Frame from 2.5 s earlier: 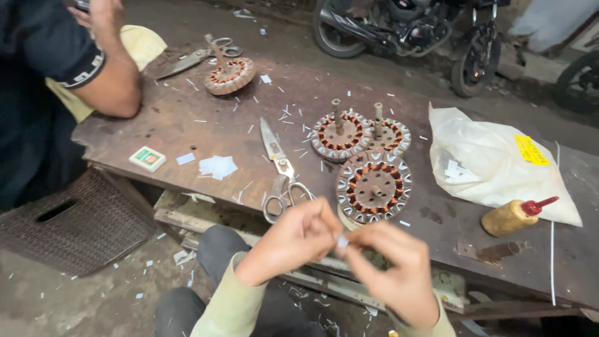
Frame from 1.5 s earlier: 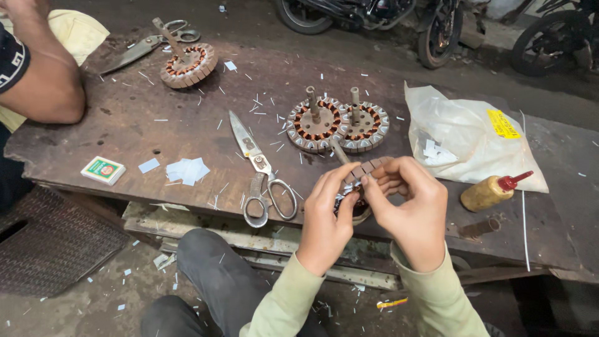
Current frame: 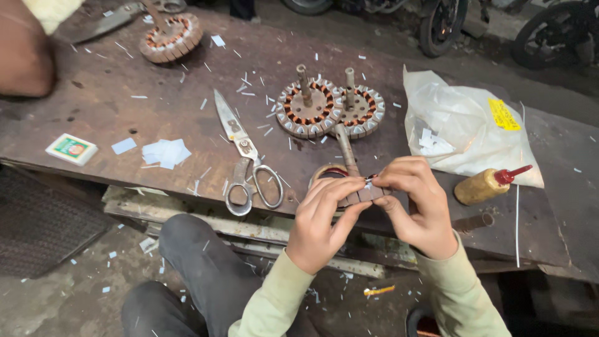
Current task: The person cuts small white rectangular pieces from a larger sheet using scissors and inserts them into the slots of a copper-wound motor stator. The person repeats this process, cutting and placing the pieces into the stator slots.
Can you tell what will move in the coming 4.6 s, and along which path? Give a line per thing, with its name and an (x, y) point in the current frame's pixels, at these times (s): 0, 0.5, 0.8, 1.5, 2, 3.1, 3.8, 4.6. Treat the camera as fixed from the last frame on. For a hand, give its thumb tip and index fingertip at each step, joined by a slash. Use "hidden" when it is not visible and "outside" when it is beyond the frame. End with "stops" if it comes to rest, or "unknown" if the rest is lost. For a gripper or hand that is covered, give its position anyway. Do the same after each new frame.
copper-wound stator with white slot inserts: (361, 192) (357, 194) (356, 193) (342, 177) (260, 70) (260, 78) stops
copper-wound stator with bare brown rim: (171, 38) (171, 38) (171, 38) (171, 38) (171, 38) (200, 56) (348, 164) (356, 170)
small white insulation piece: (368, 185) (374, 203) (371, 198) hidden hidden hidden hidden hidden
left hand: (364, 206)/(356, 183) (365, 223)/(360, 197) (359, 214)/(349, 180) (316, 146)/(323, 145) (250, 48)/(247, 46) (209, 50)/(193, 37) (342, 142)/(337, 136) (173, 154)/(158, 145)
right hand: (374, 196)/(381, 178) (373, 209)/(393, 196) (372, 206)/(383, 189) (393, 193)/(417, 160) (365, 173)/(376, 153) (363, 173)/(375, 157) (378, 142)/(366, 135) (235, 198)/(255, 179)

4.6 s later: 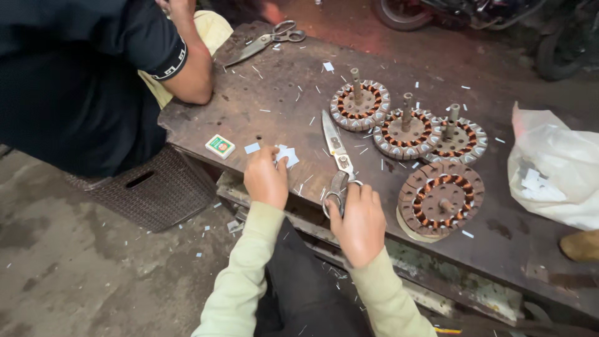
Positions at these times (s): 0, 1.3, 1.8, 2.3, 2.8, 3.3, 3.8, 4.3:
large silver scissors: (343, 165) (333, 243) (334, 243) (335, 248) (334, 274) (333, 282) (338, 285) (343, 291)
small white insulation piece: (279, 155) (319, 207) (326, 212) (316, 206) (304, 203) (306, 231) (301, 247) (312, 259)
left hand: (285, 158)/(277, 150) (322, 210)/(318, 200) (323, 215)/(322, 208) (320, 213)/(318, 202) (309, 211)/(310, 200) (302, 235)/(299, 217) (297, 254)/(293, 231) (307, 266)/(305, 250)
right hand: (330, 202)/(349, 190) (318, 271)/(331, 265) (325, 268)/(331, 270) (319, 273)/(330, 278) (324, 315)/(325, 299) outside/(337, 327) outside outside/(336, 336)

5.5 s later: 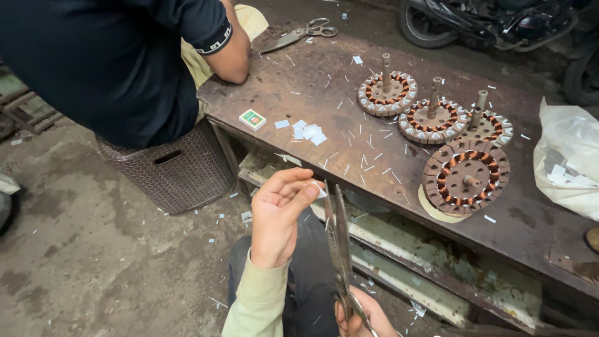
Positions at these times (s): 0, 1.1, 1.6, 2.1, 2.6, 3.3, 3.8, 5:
copper-wound stator with bare brown rim: (466, 176) (466, 176) (466, 176) (466, 176) (466, 176) (447, 172) (460, 175) (467, 192)
large silver scissors: (341, 262) (359, 206) (352, 148) stops
small white insulation piece: (320, 191) (306, 177) (338, 183) (385, 209) (396, 217) (448, 149) (463, 169) (480, 190)
left hand: (312, 191)/(308, 177) (303, 186)/(299, 177) (333, 193)/(331, 183) (378, 210)/(381, 203) (397, 218)/(382, 216) (442, 171)/(445, 151) (443, 181)/(454, 157) (474, 198)/(467, 171)
right hand: (357, 325)/(342, 317) (354, 249)/(364, 254) (361, 184)/(366, 173) (391, 216)/(392, 207) (399, 218)/(399, 211) (451, 155)/(458, 146) (465, 175)/(472, 164) (489, 196)/(488, 171)

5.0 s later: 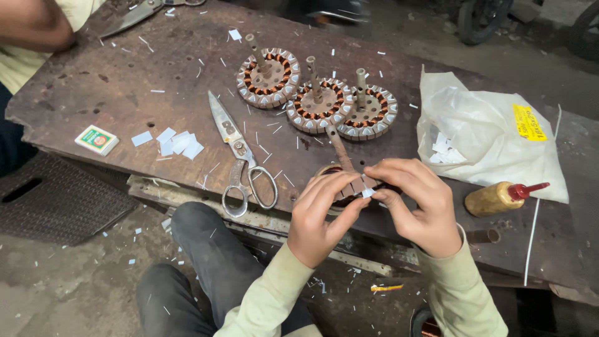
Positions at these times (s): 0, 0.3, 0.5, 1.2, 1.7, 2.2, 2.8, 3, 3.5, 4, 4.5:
copper-wound stator with bare brown rim: (360, 187) (358, 193) (361, 197) (363, 198) (338, 156) (336, 166) (344, 160) stops
large silver scissors: (240, 152) (240, 152) (240, 152) (240, 152) (240, 152) (240, 152) (250, 163) (270, 192) (250, 246) (252, 233) (252, 233)
small white insulation piece: (368, 192) (362, 185) (362, 193) (367, 197) (339, 149) hidden hidden hidden hidden hidden hidden
small white insulation piece: hidden hidden hidden hidden hidden hidden (173, 134) (192, 155) (227, 197) (226, 201) (224, 201)
left hand: (363, 201)/(351, 175) (360, 207)/(350, 185) (357, 215)/(349, 192) (361, 216)/(348, 192) (335, 160)/(323, 146) (217, 142)/(215, 135) (178, 138)/(174, 137) (193, 161)/(194, 151) (228, 204)/(224, 189) (227, 205)/(226, 195) (229, 205)/(225, 198)
right hand: (378, 193)/(373, 168) (373, 194)/(374, 176) (373, 199)/(377, 186) (383, 206)/(381, 190) (348, 147)/(345, 132) (334, 150)/(337, 133) (249, 213)/(262, 189) (265, 247)/(287, 232) (266, 288)/(244, 284) (232, 268)/(255, 262) (242, 268)/(257, 269)

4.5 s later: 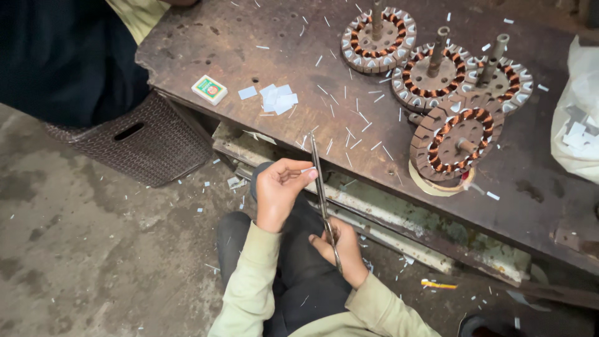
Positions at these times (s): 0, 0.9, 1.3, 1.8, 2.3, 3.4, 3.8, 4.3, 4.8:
large silver scissors: (323, 206) (317, 198) (318, 214) (338, 222) (348, 226) (337, 207) (331, 217) (326, 223) (340, 223)
small white insulation piece: (308, 169) (254, 155) (262, 181) (298, 219) (254, 243) (264, 211) (245, 203) (263, 219) (280, 243)
left hand: (313, 174)/(310, 166) (259, 160)/(254, 146) (258, 188)/(252, 162) (290, 224)/(282, 199) (279, 251)/(273, 217) (284, 218)/(272, 198) (262, 224)/(251, 191) (254, 225)/(245, 196) (275, 252)/(262, 221)
right hand: (310, 238)/(325, 241) (321, 244)/(320, 235) (331, 283)/(328, 263) (328, 278)/(327, 266) (327, 279)/(336, 270) (322, 260)/(331, 255) (328, 274)/(333, 263) (330, 274)/(331, 270) (331, 284)/(331, 261)

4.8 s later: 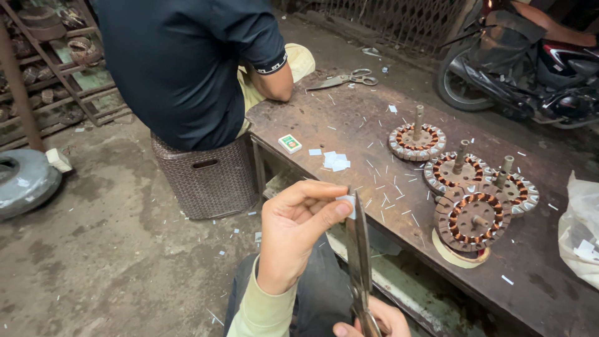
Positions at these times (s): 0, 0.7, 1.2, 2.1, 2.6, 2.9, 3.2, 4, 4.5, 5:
copper-wound stator with bare brown rim: (473, 217) (473, 217) (473, 217) (473, 217) (473, 217) (470, 212) (484, 213) (486, 235) (488, 243) (486, 248)
large silver scissors: (360, 276) (373, 225) (377, 184) stops
small white insulation piece: (347, 205) (317, 185) (357, 204) (418, 254) (450, 232) (481, 186) (495, 213) (508, 234) (503, 231) (510, 245)
left hand: (344, 209)/(341, 190) (315, 190)/(311, 178) (352, 210)/(352, 203) (416, 254)/(404, 252) (439, 224)/(440, 224) (475, 202)/(470, 183) (484, 220)/(488, 196) (501, 235)/(496, 209) (500, 249)/(498, 220) (504, 258)/(504, 230)
right hand: (343, 328)/(347, 306) (363, 265)/(374, 276) (379, 210)/(381, 208) (421, 255)/(421, 248) (455, 237)/(463, 231) (483, 191)/(488, 186) (504, 214)/(510, 209) (508, 243)/(511, 220) (512, 248)/(517, 235) (511, 255)/(526, 251)

